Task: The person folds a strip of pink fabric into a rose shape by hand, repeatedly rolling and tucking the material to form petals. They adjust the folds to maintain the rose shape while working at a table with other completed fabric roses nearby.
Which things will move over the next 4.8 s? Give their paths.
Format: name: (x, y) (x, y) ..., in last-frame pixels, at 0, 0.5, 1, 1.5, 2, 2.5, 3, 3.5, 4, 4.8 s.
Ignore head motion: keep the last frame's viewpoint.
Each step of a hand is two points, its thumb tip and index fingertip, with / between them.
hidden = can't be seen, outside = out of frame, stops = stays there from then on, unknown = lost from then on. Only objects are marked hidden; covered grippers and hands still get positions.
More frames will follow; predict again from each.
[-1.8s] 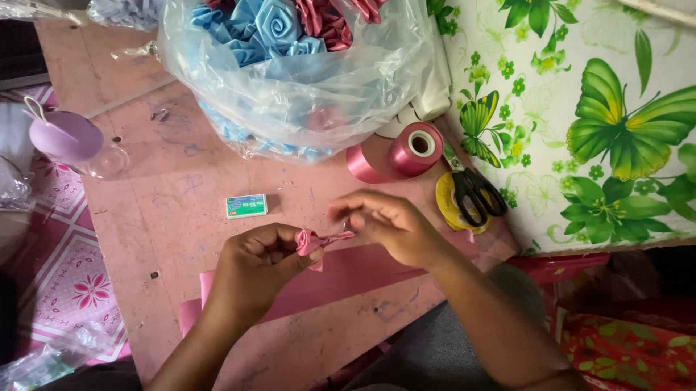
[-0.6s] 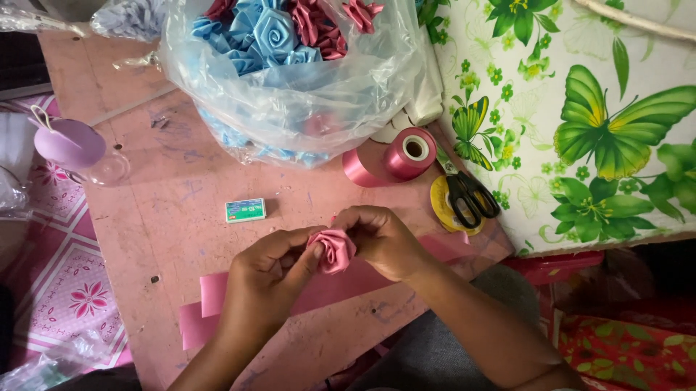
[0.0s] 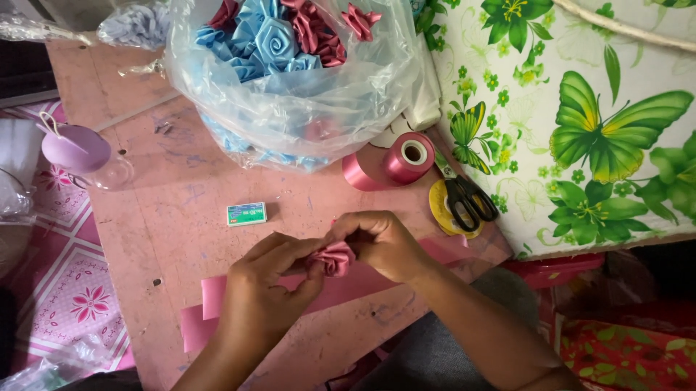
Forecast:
finished pink ribbon rose: (334, 258) (333, 253) (333, 238) (297, 61) (285, 71) stops
pink satin ribbon strip: (337, 282) (337, 282) (337, 282) (333, 270) (310, 221) (291, 251) (249, 241) (309, 260) (314, 270) (309, 275)
left hand: (319, 266)/(326, 238) (318, 272)/(323, 236) (286, 268)/(299, 246) (325, 282)/(316, 282) (252, 232)/(261, 221) (260, 237)/(265, 192) (324, 254)/(322, 258) (329, 263)/(334, 262) (329, 267)/(333, 267) (321, 258)/(332, 256)
right hand: (330, 250)/(327, 248) (331, 248)/(328, 237) (344, 246)/(334, 224) (392, 116)/(415, 41) (380, 221)/(370, 205) (360, 220)/(343, 209) (333, 253)/(327, 244) (346, 255)/(328, 246) (344, 256)/(333, 248) (337, 259)/(336, 245)

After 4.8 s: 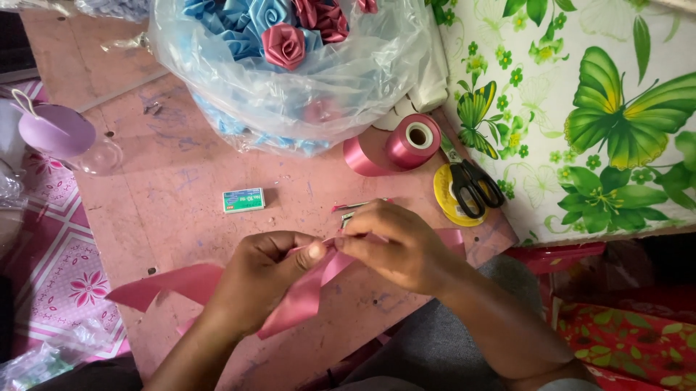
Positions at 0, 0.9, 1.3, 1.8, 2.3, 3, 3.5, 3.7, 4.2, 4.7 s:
pink satin ribbon strip: (313, 272) (325, 263) (315, 279) (313, 287) (326, 273) (324, 276) (328, 279) (324, 279) (334, 262) (338, 271)
left hand: (324, 249)/(336, 246) (327, 246)/(325, 241) (315, 244)/(333, 249) (325, 244)/(332, 244) (319, 245)/(327, 237) (327, 250)/(323, 251) (328, 251)/(328, 245) (318, 247)/(323, 237) (319, 258)/(331, 249) (325, 256)/(336, 261)
right hand: (342, 250)/(341, 236) (337, 246)/(334, 238) (340, 245)/(338, 234) (337, 244)/(343, 241) (337, 255)/(339, 242) (341, 248)/(335, 238) (343, 250)/(343, 245) (340, 254)/(340, 245) (357, 246)/(354, 228) (348, 262)/(347, 248)

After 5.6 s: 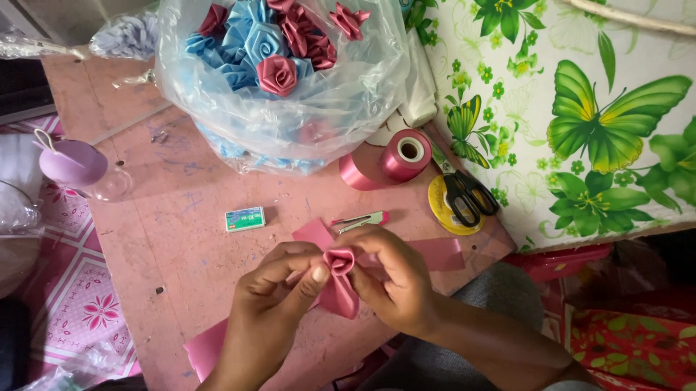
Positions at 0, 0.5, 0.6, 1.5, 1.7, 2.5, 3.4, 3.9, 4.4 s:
left hand: (322, 274)/(332, 262) (312, 274)/(323, 253) (325, 279)/(329, 247) (340, 295)/(336, 260) (321, 273)/(337, 257) (328, 272)/(331, 264) (324, 273)/(319, 263) (329, 276)/(340, 256) (329, 278)/(327, 273)
right hand: (350, 267)/(339, 246) (340, 279)/(343, 272) (346, 276)/(357, 263) (345, 271)/(345, 246) (352, 260)/(347, 239) (338, 264)/(341, 254) (338, 273)/(332, 264) (350, 258)/(341, 237) (335, 274)/(332, 264)

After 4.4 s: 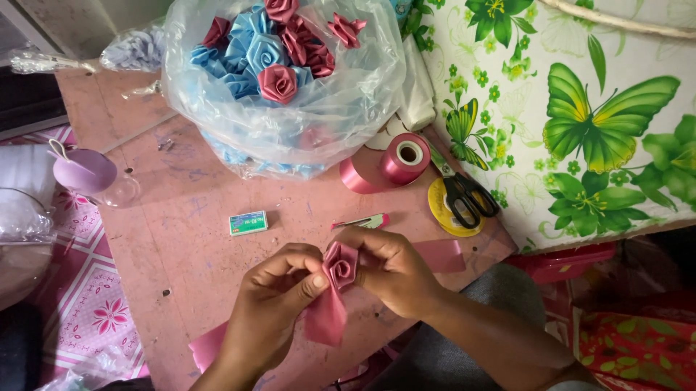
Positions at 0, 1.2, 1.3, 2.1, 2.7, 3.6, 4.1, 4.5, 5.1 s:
pink satin ribbon strip: (337, 272) (338, 271) (333, 267) (341, 268) (347, 260) (336, 267) (339, 302) (344, 285) (337, 286)
left hand: (327, 279)/(325, 273) (332, 284)/(334, 265) (326, 278)/(332, 260) (312, 268)/(324, 272) (330, 277)/(339, 256) (331, 276)/(328, 267) (328, 298)/(336, 290) (323, 290)/(324, 273) (318, 269)/(324, 280)
right hand: (332, 274)/(329, 264) (337, 273)/(344, 262) (341, 263)/(343, 264) (346, 264)/(335, 246) (348, 258)/(339, 239) (338, 265)/(333, 248) (350, 293)/(340, 283) (351, 279)/(339, 268) (344, 279)/(335, 274)

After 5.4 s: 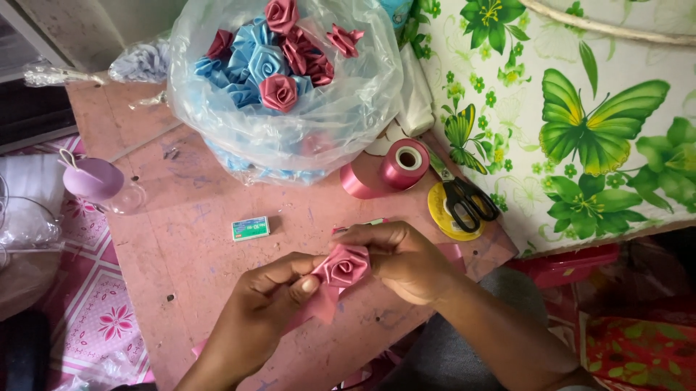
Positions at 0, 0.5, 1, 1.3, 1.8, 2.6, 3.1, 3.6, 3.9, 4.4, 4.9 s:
pink satin ribbon strip: (344, 267) (342, 276) (346, 262) (341, 269) (344, 257) (340, 249) (335, 252) (333, 261) (339, 278) (323, 262) (321, 259)
left hand: (315, 280)/(334, 263) (317, 278)/(328, 275) (321, 277)/(346, 263) (326, 286)/(322, 275) (333, 284)/(335, 260) (330, 278)/(328, 257) (328, 276)/(326, 252) (333, 282)/(322, 263) (333, 281)/(337, 265) (320, 266)/(316, 256) (329, 272)/(321, 261)
right hand: (352, 269)/(336, 240) (346, 275)/(335, 256) (348, 265)/(337, 249) (344, 272)/(331, 260) (352, 259)/(344, 236) (340, 257)/(344, 249) (336, 265)/(339, 253) (338, 275)/(338, 266) (348, 279)/(345, 289) (337, 296)/(336, 254) (342, 260)/(335, 264)

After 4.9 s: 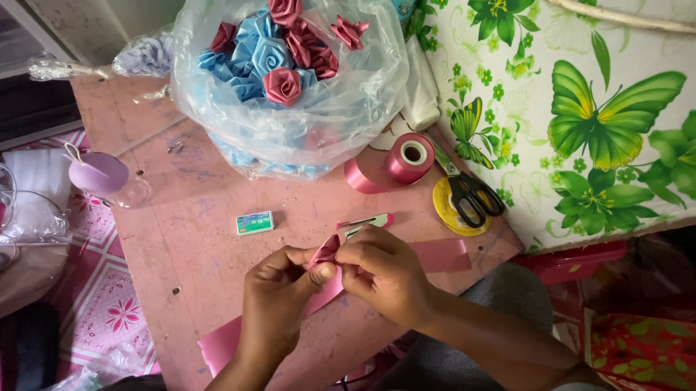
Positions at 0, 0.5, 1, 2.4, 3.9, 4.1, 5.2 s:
small pink stapler: (367, 223) (367, 223) (367, 223) (367, 223) (351, 252) (348, 258) (341, 254)
left hand: (333, 268)/(325, 258) (321, 253)/(324, 266) (325, 256)/(324, 267) (338, 282)/(322, 244) (313, 263)/(320, 254) stops
right hand: (346, 257)/(340, 260) (335, 269)/(328, 258) (335, 270)/(326, 263) (338, 265)/(338, 259) (329, 282)/(317, 240) (328, 286)/(316, 237) (321, 270)/(324, 248)

